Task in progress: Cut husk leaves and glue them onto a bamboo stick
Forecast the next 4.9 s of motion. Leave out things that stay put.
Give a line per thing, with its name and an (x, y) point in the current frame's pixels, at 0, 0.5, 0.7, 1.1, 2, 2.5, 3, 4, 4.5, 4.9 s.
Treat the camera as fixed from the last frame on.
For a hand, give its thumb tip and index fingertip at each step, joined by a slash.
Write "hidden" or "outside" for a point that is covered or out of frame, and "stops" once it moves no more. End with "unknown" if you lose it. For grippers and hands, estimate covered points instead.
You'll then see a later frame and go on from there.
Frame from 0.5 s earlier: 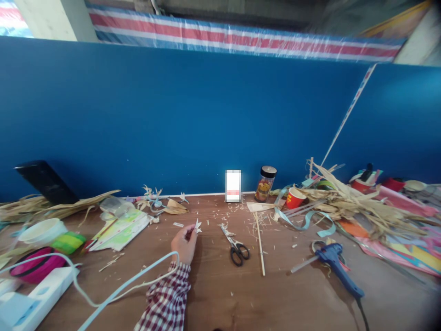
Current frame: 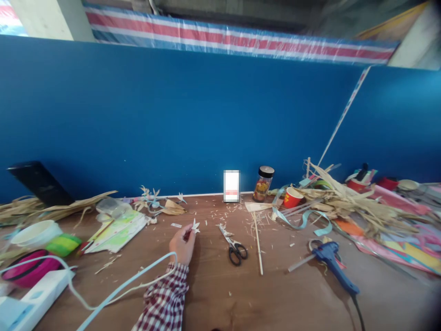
small pale husk leaf: (194, 225) (211, 228) (212, 231) (180, 222) (182, 220) (195, 225) (215, 232) (205, 230) stops
small pale husk leaf: hidden hidden hidden hidden (194, 230) (204, 223) (218, 233) (206, 231) stops
left hand: (195, 231)/(194, 225) (214, 235)/(212, 232) (216, 238)/(214, 236) (185, 225)/(184, 223) (185, 224)/(183, 221) (194, 230)/(194, 227) (217, 237)/(217, 234) (210, 233)/(209, 234) stops

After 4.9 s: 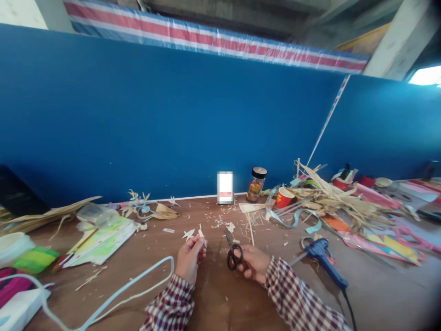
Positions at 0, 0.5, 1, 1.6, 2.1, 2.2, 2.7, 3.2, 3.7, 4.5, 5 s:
black-handled scissors: (233, 252) (229, 252) (229, 246) (225, 259) stops
small pale husk leaf: (201, 234) (203, 234) (210, 238) stops
small pale husk leaf: (202, 235) (203, 235) (209, 238) (210, 239) (212, 241) (212, 241) (213, 241) (213, 241) (213, 241) (211, 239) (211, 238)
left hand: (206, 238)/(205, 239) (207, 236)/(206, 239) (211, 238)/(210, 238) (213, 240)/(211, 240) (214, 241)/(213, 242) (215, 241)/(214, 243) (214, 241)/(213, 242) (214, 241)/(214, 242) (215, 241)/(213, 242) (215, 242)/(210, 245) (214, 240)/(210, 239)
right hand: (233, 249)/(230, 253) (229, 255)/(225, 251) (227, 252)/(225, 237) (221, 267)/(220, 258) (221, 267)/(220, 261) (220, 267)/(220, 261) (220, 266)/(218, 257) (220, 265)/(218, 258) (221, 259)/(221, 255) (222, 259)/(221, 254) (221, 265)/(219, 255)

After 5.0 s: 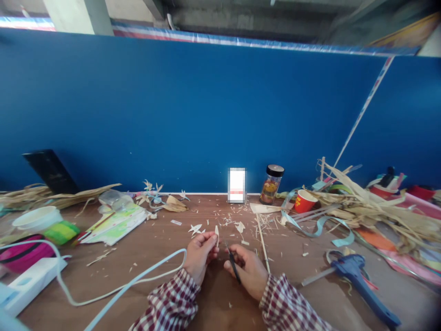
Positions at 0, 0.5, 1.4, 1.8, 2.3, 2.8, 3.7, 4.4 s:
black-handled scissors: (232, 260) (231, 261) (231, 260) (233, 255) (234, 257) (228, 262) (223, 269) (228, 258)
small pale husk leaf: (217, 234) (217, 234) (218, 234) (217, 234) (212, 232) (184, 220) hidden hidden
small pale husk leaf: (217, 234) (217, 235) (218, 235) (217, 235) (213, 234) (200, 237) (200, 237) hidden
left hand: (219, 235)/(216, 235) (218, 235)/(217, 238) (219, 235)/(218, 238) (219, 235)/(218, 237) (214, 234)/(213, 234) (188, 222)/(186, 217) (194, 229)/(196, 223) (202, 229)/(203, 219)
right hand: (225, 264)/(224, 254) (224, 265)/(222, 257) (225, 263)/(223, 255) (228, 258)/(226, 255) (229, 260)/(233, 248) (238, 278)/(235, 257) (236, 285)/(228, 260) (235, 259)/(227, 256)

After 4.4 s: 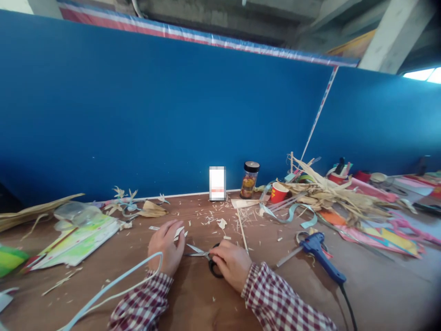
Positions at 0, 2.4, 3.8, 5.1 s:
black-handled scissors: (208, 256) (215, 266) stops
left hand: (182, 231)/(183, 221) (153, 234)/(156, 222) (206, 244)/(208, 243) (208, 243)/(207, 244)

